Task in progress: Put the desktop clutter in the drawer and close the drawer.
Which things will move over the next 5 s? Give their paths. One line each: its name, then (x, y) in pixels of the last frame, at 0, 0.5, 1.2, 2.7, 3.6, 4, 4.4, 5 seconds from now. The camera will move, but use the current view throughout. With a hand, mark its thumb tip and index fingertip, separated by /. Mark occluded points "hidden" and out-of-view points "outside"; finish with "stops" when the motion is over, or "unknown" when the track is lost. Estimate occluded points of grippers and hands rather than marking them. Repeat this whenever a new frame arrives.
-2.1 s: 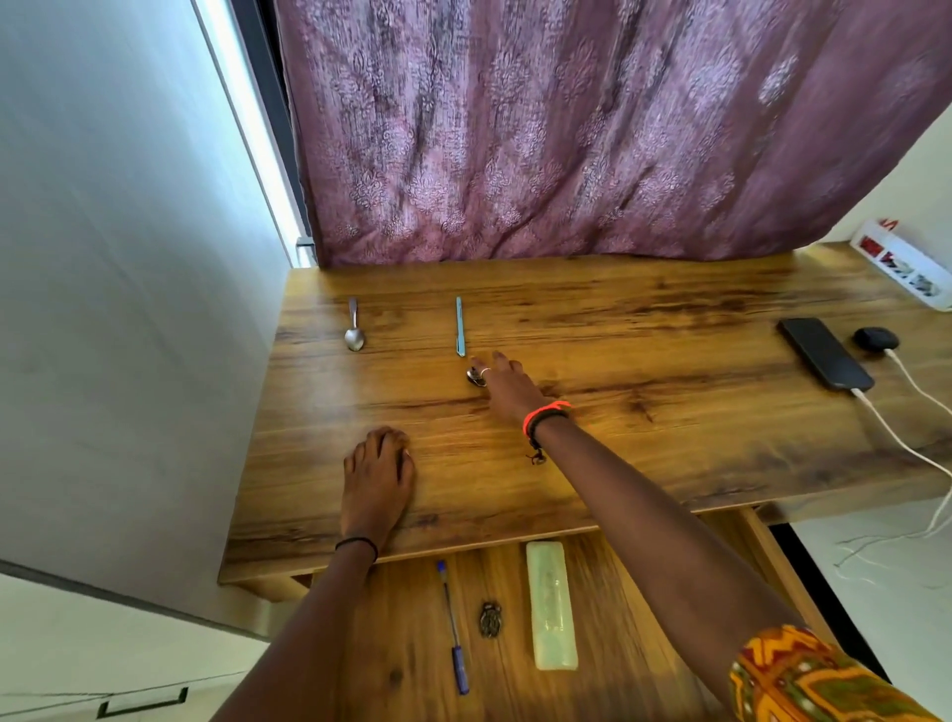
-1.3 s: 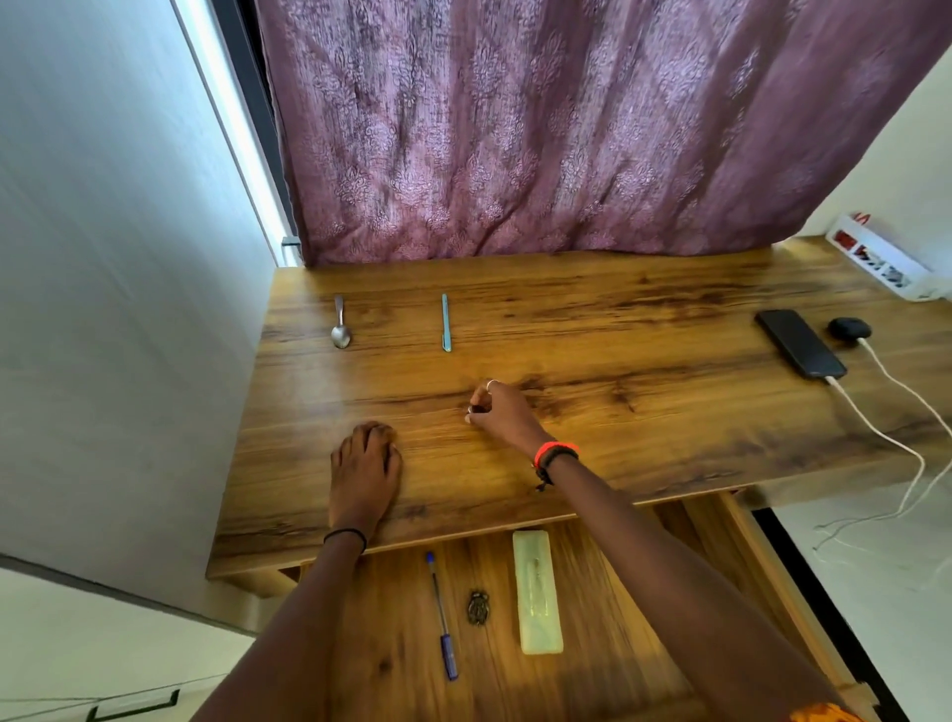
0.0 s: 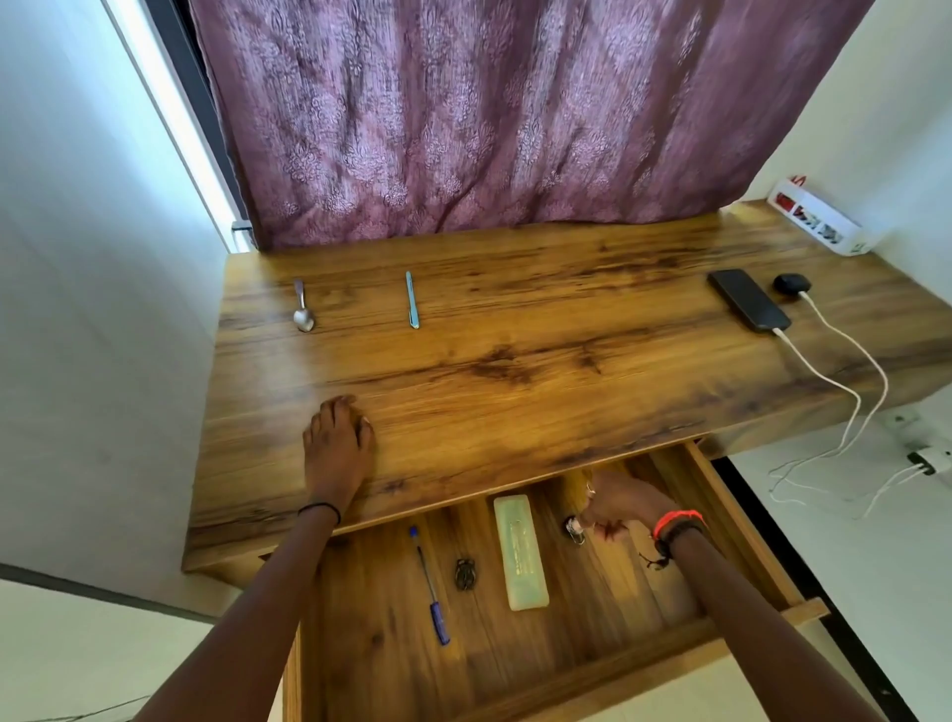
light blue pen: (412, 299) (412, 299) (414, 299) (615, 527) stops
steel spoon: (302, 308) (302, 308) (302, 308) (302, 308) (302, 308) (300, 298) (297, 326) (429, 372)
left hand: (360, 422)/(351, 404) (372, 387)/(362, 379) (371, 383)/(366, 376) (365, 406)/(360, 391) (322, 399)/(312, 385) stops
right hand: (579, 527)/(588, 529) (451, 333)/(451, 338) (411, 322)/(422, 317) (629, 552)/(634, 515) (369, 314)/(359, 319) (303, 315)/(291, 313) (296, 310)/(300, 307) (422, 354)/(419, 359)

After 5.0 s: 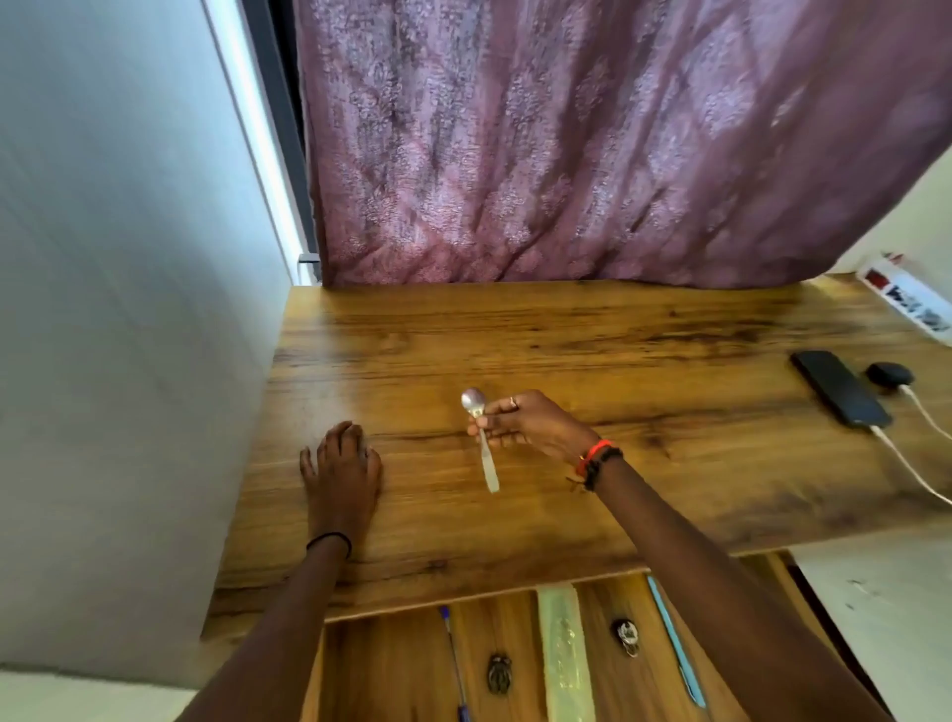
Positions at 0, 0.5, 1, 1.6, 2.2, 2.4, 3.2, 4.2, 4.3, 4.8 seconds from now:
steel spoon: (482, 438) (686, 640) (724, 649) (728, 640) (788, 689) (788, 689) (788, 689) (788, 689) (788, 689) hidden
wooden drawer: (565, 665) (565, 665) (565, 665) (565, 665) (565, 665) (565, 665) (541, 675) (526, 616) (521, 607) (517, 593)
left hand: (369, 452)/(358, 433) (388, 479)/(377, 457) (392, 484)/(380, 458) (392, 483)/(378, 455) (457, 526)/(451, 490) (502, 583)/(497, 540) outside outside outside (526, 695)/(542, 690)
right hand: (478, 420)/(473, 422) (679, 632)/(666, 622) (723, 623)/(713, 621) (706, 594)/(707, 599) (648, 646)/(649, 655) (650, 664)/(643, 664) outside (661, 699)/(662, 661) (658, 685)/(668, 660) (665, 651)/(669, 643)

